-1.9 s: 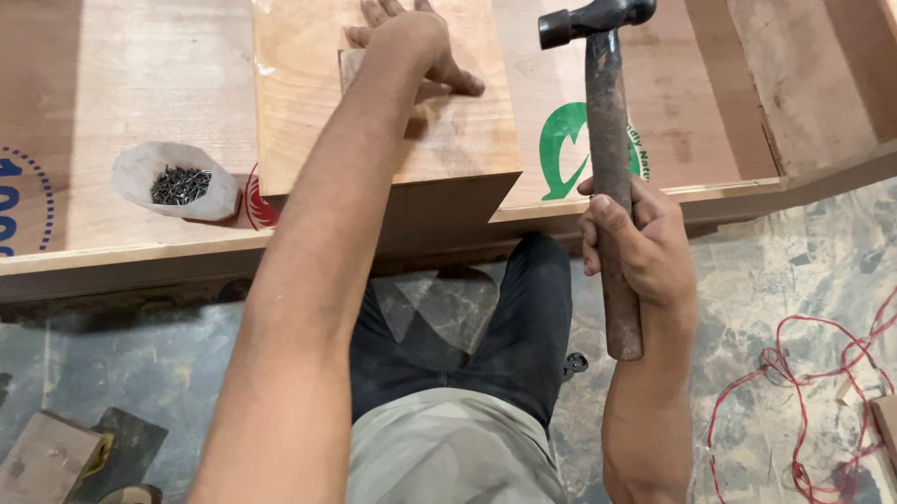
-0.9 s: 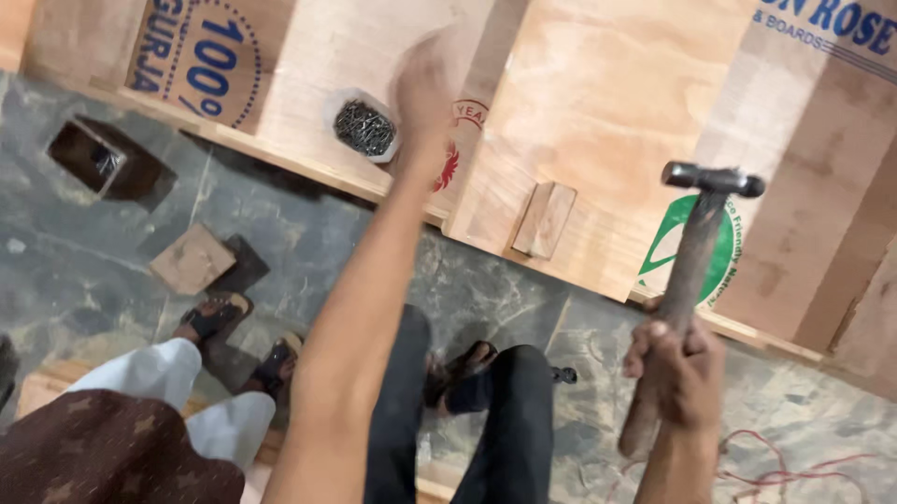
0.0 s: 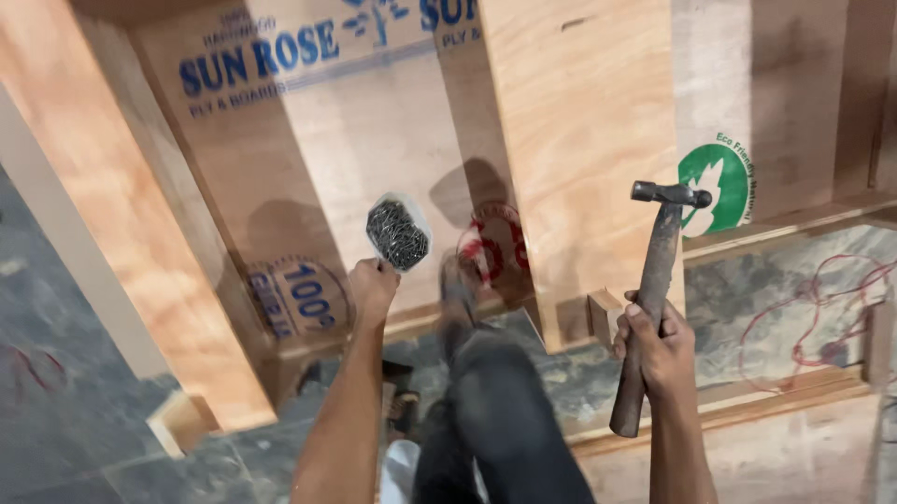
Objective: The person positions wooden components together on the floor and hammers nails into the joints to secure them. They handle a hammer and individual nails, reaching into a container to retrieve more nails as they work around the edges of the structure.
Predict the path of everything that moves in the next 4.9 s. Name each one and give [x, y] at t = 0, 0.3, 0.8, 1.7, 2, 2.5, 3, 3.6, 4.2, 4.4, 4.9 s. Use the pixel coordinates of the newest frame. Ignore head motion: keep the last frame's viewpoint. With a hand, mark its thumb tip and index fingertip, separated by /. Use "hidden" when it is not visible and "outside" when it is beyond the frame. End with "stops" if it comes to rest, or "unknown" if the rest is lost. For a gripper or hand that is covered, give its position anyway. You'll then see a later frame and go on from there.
ball-peen hammer: [652, 287] [577, 97] [569, 11] [532, 28] outside outside outside outside outside outside outside
plastic container of nails: [398, 232] [410, 103] [408, 14] [411, 21] stops
left hand: [387, 261]/[391, 272] [390, 126]/[386, 130] [410, 46]/[408, 52] [424, 52]/[424, 55] outside outside outside outside outside outside outside
right hand: [633, 307]/[628, 297] [565, 114]/[561, 117] [543, 31]/[543, 41] [502, 40]/[514, 67] [457, 23]/[472, 48] outside outside outside outside outside outside

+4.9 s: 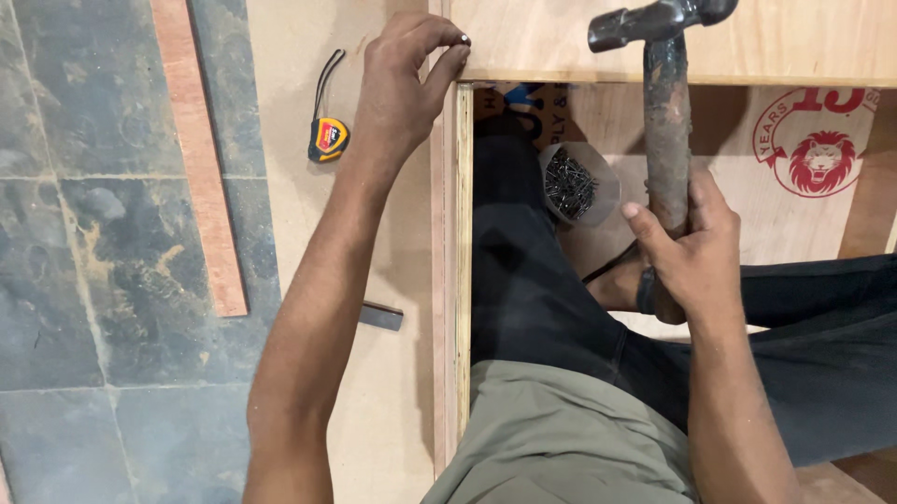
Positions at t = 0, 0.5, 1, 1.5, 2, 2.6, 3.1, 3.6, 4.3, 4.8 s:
ball-peen hammer: [667, 147] [652, 153] [627, 146] [622, 101] [629, 102] [549, 123] [626, 147] [652, 144] [676, 134] [659, 137]
small steel nail: [464, 41] [467, 42] [468, 48] [468, 50] [469, 51] [460, 61] [468, 64] stops
left hand: [463, 49]/[457, 40] [464, 53]/[462, 44] [465, 56]/[464, 44] [466, 60]/[465, 50] [465, 64]/[463, 54] [462, 65]/[459, 54] [441, 49]/[451, 48] [485, 146]/[478, 92] [417, 138]/[408, 89] [467, 172]/[466, 123]
right hand: [626, 207]/[657, 173] [625, 211]/[640, 202] [619, 201]/[644, 161] [617, 179]/[658, 132] [600, 198]/[639, 157] [567, 182]/[594, 162] [612, 221]/[629, 206] [624, 206]/[638, 197] [644, 193]/[653, 192] [634, 199]/[635, 194]

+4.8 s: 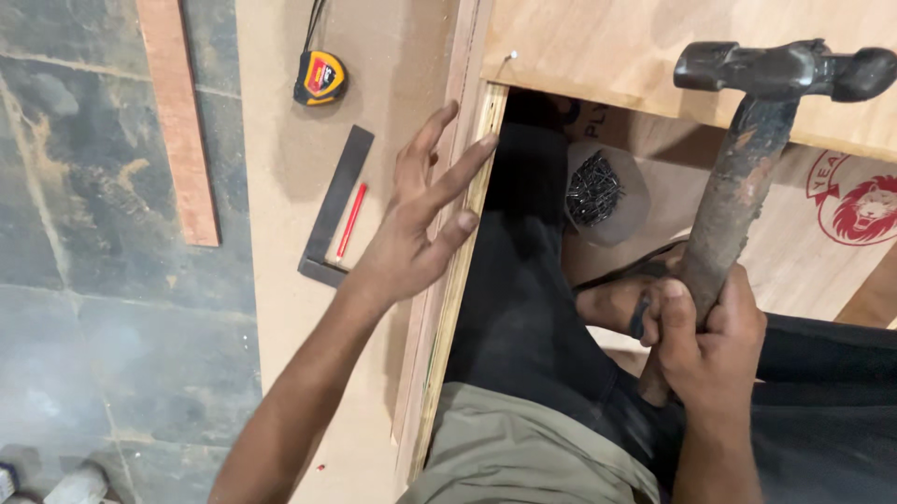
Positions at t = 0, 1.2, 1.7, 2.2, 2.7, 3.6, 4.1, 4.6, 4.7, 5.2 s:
ball-peen hammer: [729, 210] [707, 193] [709, 189] [693, 203] outside outside [587, 173] [638, 208] [770, 281] [578, 176]
left hand: [479, 209]/[491, 142] [488, 76]/[490, 80] [489, 71]/[490, 80] [487, 63]/[490, 77] [484, 59]/[488, 76] [480, 61]/[486, 75] [422, 80]/[450, 120] [369, 70]/[416, 118] [365, 69]/[413, 102] [378, 75]/[408, 90]
right hand: [672, 278]/[675, 268] [649, 249]/[658, 238] [648, 248]/[658, 243] [657, 284]/[706, 250] [701, 384]/[727, 349] [611, 276]/[645, 263] [589, 250]/[624, 228] [602, 283]/[642, 258] [616, 297]/[654, 269] [588, 248]/[615, 224]

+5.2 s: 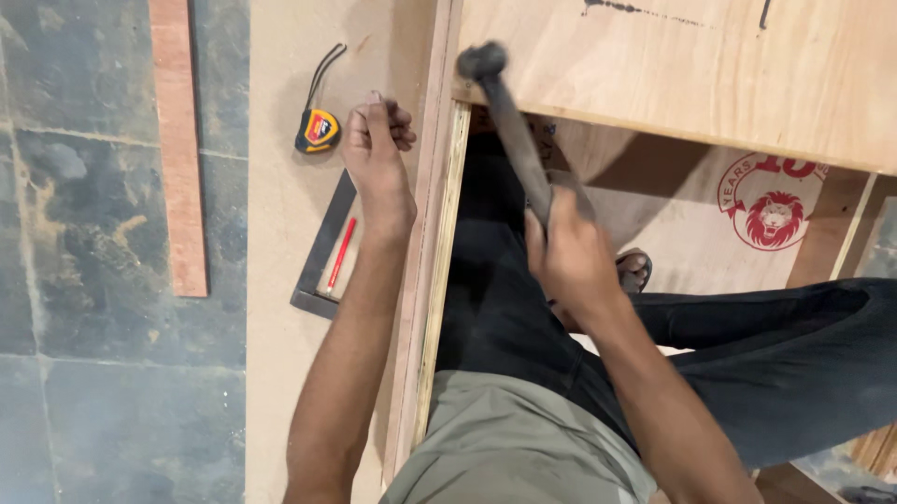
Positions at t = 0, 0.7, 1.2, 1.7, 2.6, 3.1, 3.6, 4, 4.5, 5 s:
ball-peen hammer: [524, 161] [630, 188] [621, 160] [849, 165] outside outside outside outside outside outside
plastic container of nails: [569, 193] [569, 193] [569, 193] [569, 193] [569, 193] [545, 210] [609, 236] outside outside outside
left hand: [374, 100]/[395, 113] [371, 97]/[390, 101] [494, 124]/[488, 122] [633, 215]/[668, 168] [531, 223]/[529, 218] [538, 228]/[527, 222] [576, 260]/[563, 258] outside outside outside
right hand: [539, 215]/[556, 194] [555, 235]/[583, 216] [603, 185]/[617, 181] [816, 188]/[810, 196] outside outside outside outside outside outside

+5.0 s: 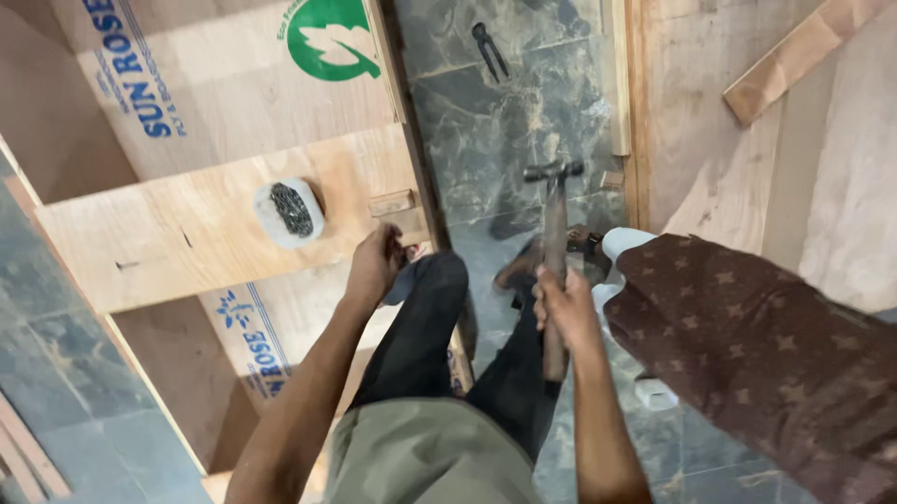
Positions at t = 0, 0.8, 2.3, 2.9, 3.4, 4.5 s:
ball-peen hammer: [555, 259] [564, 83] [391, 58] [392, 54] [397, 63] [385, 74]
left hand: [397, 244]/[396, 234] [416, 142]/[383, 145] [396, 125]/[393, 127] [398, 137]/[396, 140] stops
right hand: [541, 271]/[540, 277] [561, 97]/[569, 101] [418, 59]/[414, 59] [423, 54]/[418, 54] [424, 54]/[419, 52] [414, 45]/[400, 30]

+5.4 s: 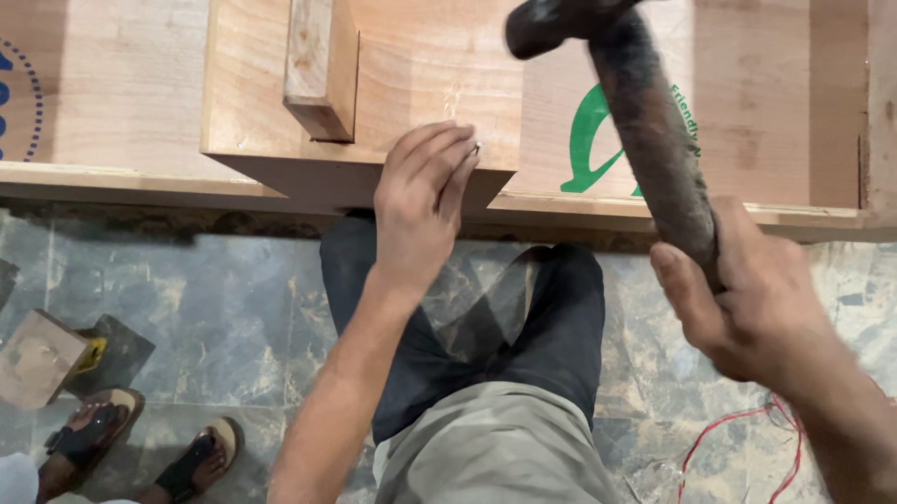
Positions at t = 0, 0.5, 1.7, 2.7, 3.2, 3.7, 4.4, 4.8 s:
ball-peen hammer: [662, 154] [694, 201] [645, 240] [672, 211] [723, 200] [643, 212] [646, 214] [662, 211]
left hand: [474, 166]/[470, 149] [540, 203]/[570, 164] [480, 160]/[505, 158] [496, 153]/[507, 147] [495, 151]/[503, 146] [491, 152]/[501, 144] [496, 172]/[506, 156] [513, 189]/[518, 159]
right hand: [655, 253]/[688, 238] [656, 273]/[653, 265] [649, 308]/[667, 304] [663, 257]/[697, 243] [648, 241]/[690, 223] [649, 247]/[677, 230] [652, 252]/[686, 236] [647, 263]/[669, 242]

